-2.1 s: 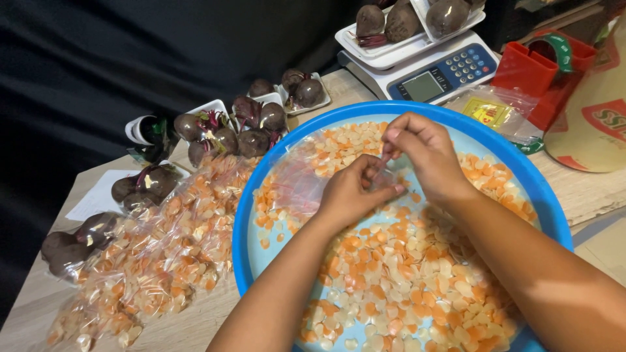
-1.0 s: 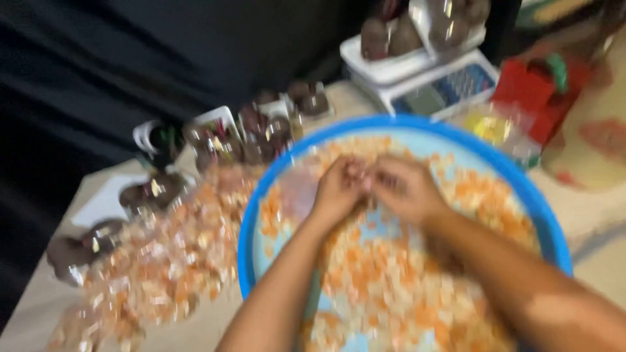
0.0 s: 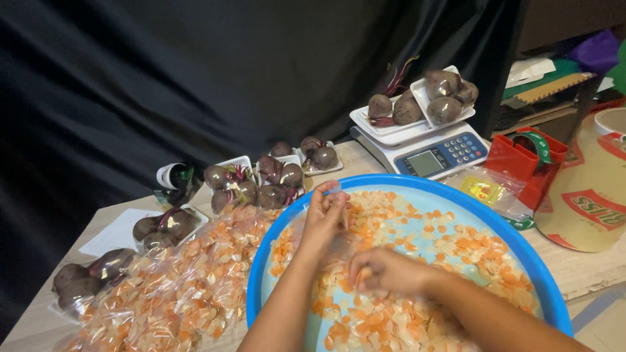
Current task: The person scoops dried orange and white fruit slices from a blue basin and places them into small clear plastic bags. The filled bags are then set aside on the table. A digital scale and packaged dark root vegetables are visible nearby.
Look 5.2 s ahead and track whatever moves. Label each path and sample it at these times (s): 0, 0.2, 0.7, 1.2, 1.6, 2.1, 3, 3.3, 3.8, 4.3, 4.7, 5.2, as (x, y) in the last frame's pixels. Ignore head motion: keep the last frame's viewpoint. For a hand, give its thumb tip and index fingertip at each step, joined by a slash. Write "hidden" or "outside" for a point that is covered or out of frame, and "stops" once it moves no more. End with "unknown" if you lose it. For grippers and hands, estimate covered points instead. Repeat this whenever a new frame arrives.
blue plastic basin: (406, 288) (406, 288) (406, 288) (406, 288) (406, 288) (406, 288) (406, 288) (406, 288) (406, 288) (406, 288) (406, 288) (341, 277)
small clear plastic bag: (339, 223) (348, 219) (397, 241) (393, 239) (395, 239) (394, 239) (350, 219) (343, 222) (313, 211) (215, 206) (203, 216) hidden
handful of orange and white dried slices: (366, 279) (394, 244) (419, 214) (414, 211) (413, 213) (401, 229) hidden hidden hidden hidden hidden hidden
left hand: (341, 195)/(336, 186) (356, 201)/(348, 188) (419, 250)/(403, 228) (412, 249)/(396, 230) (412, 251)/(397, 230) (406, 247)/(392, 228) (361, 230)/(349, 203) (349, 235)/(342, 208) (311, 200)/(313, 200) (210, 204)/(213, 205) (225, 196)/(210, 191) (276, 215)/(262, 218)
right hand: (360, 287)/(354, 286) (382, 232)/(376, 226) (426, 188)/(416, 194) (428, 182)/(408, 184) (424, 187)/(405, 191) (423, 189)/(403, 190) (367, 215)/(363, 208) (359, 212)/(355, 217) (346, 218)/(345, 203) (346, 220)/(344, 202) (352, 213)/(351, 197) (417, 184)/(418, 175)

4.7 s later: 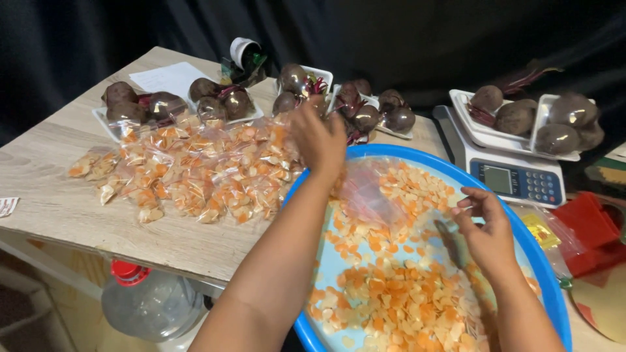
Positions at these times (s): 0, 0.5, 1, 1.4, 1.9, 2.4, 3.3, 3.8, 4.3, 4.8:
blue plastic basin: (423, 262) (401, 260) (393, 259) (390, 253) (414, 256) (449, 257) stops
left hand: (332, 115)/(320, 100) (361, 163)/(341, 157) (361, 169)/(337, 156) (349, 151)/(348, 144) (378, 123)/(380, 122) (451, 207)/(441, 205) (429, 203)/(434, 197) (441, 207)/(448, 207) (432, 201)/(429, 202) (436, 205)/(432, 205)
right hand: (456, 209)/(463, 192) (527, 215)/(535, 207) (518, 209)/(521, 203) (508, 209)/(512, 203) (527, 210)/(529, 207) (435, 216)/(435, 205) (444, 208)/(444, 197) (451, 206)/(450, 202) (449, 208)/(455, 189) (442, 205)/(458, 192)

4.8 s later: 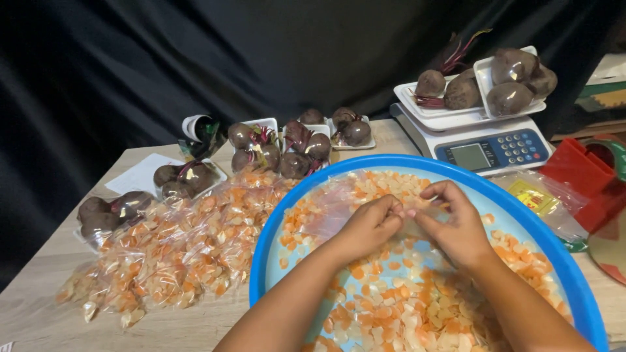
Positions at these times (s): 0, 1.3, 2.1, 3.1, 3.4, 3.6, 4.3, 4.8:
small clear plastic bag: (413, 217) (397, 210) (398, 214) (398, 217) (397, 220) (396, 218) (399, 209) (395, 221)
left hand: (400, 219)/(399, 219) (387, 209)/(386, 206) (391, 215)/(388, 208) (392, 211)/(391, 206) (391, 210)/(392, 207) (391, 212)/(392, 208) (383, 212)/(392, 213) (394, 211)/(398, 206)
right hand: (410, 214)/(420, 196) (404, 218)/(407, 217) (405, 209)/(401, 205) (403, 206)/(398, 202) (403, 217)/(400, 213) (403, 211)/(401, 209) (411, 206)/(411, 206) (402, 214)/(405, 210)

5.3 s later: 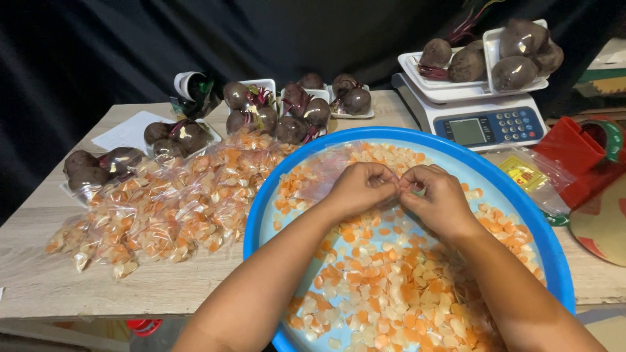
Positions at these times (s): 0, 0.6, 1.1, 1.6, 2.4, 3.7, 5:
left hand: (397, 187)/(396, 185) (400, 185)/(402, 182) (401, 180)/(404, 175) (406, 178)/(406, 180) (407, 184)/(409, 180) (398, 193)/(392, 199) (412, 195)/(418, 187)
right hand: (397, 191)/(404, 189) (397, 193)/(404, 188) (408, 183)/(403, 175) (409, 180)/(401, 175) (412, 181)/(406, 174) (405, 199)/(404, 197) (413, 192)/(401, 194)

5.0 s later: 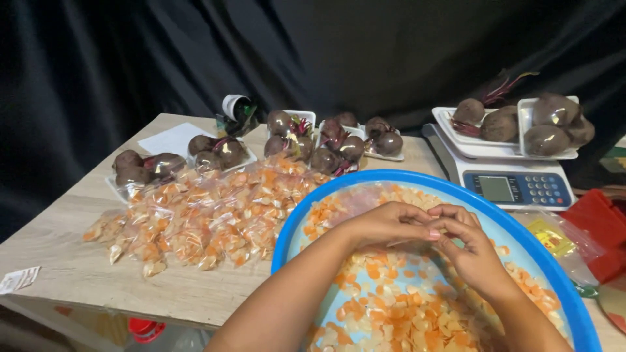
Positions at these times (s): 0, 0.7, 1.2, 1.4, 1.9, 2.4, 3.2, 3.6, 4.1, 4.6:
small clear plastic bag: (426, 240) (376, 194) (388, 198) (392, 201) (432, 245) (435, 260) (434, 255) (436, 260) (432, 257) (429, 253)
handful of orange and white dried slices: hidden hidden (389, 294) (416, 274) (489, 239) (481, 239) (477, 247) (469, 247) (464, 245) (467, 240)
left hand: (437, 237)/(441, 231) (393, 183)/(394, 174) (399, 194)/(405, 184) (405, 199)/(409, 185) (437, 261)/(438, 243) (445, 280)/(440, 259) (438, 274)/(430, 258) (441, 284)/(433, 260) (440, 274)/(431, 253) (436, 272)/(431, 248)
right hand: (434, 235)/(422, 235) (381, 332)/(376, 277) (384, 304)/(379, 303) (404, 267)/(400, 255) (493, 207)/(486, 214) (490, 211)/(488, 224) (503, 207)/(489, 226) (501, 207)/(485, 226) (501, 207)/(483, 225) (497, 204)/(469, 215)

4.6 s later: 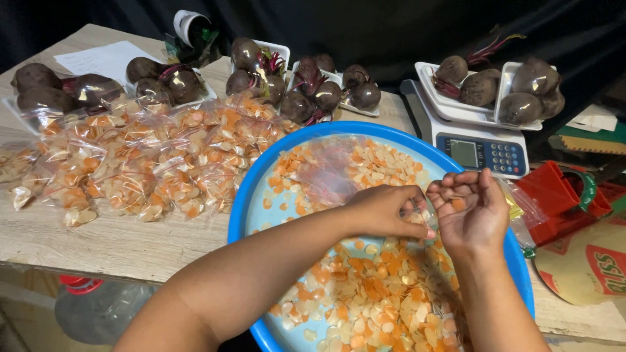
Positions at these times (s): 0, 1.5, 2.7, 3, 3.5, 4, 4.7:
small clear plastic bag: (419, 216) (349, 134) hidden hidden hidden hidden hidden
small clear plastic bag: hidden hidden (398, 205) (407, 202) (412, 200) (413, 203) (418, 206)
left hand: (427, 237)/(419, 211) (336, 90)/(365, 103) (387, 214)/(377, 193) (391, 205)/(390, 194) (411, 196)/(411, 192) (411, 202)/(409, 197) (416, 204)/(416, 199)
right hand: (490, 170)/(460, 179) (470, 172)/(459, 181) (426, 195)/(421, 191) (420, 204)/(415, 199) (420, 198)/(416, 197) stops

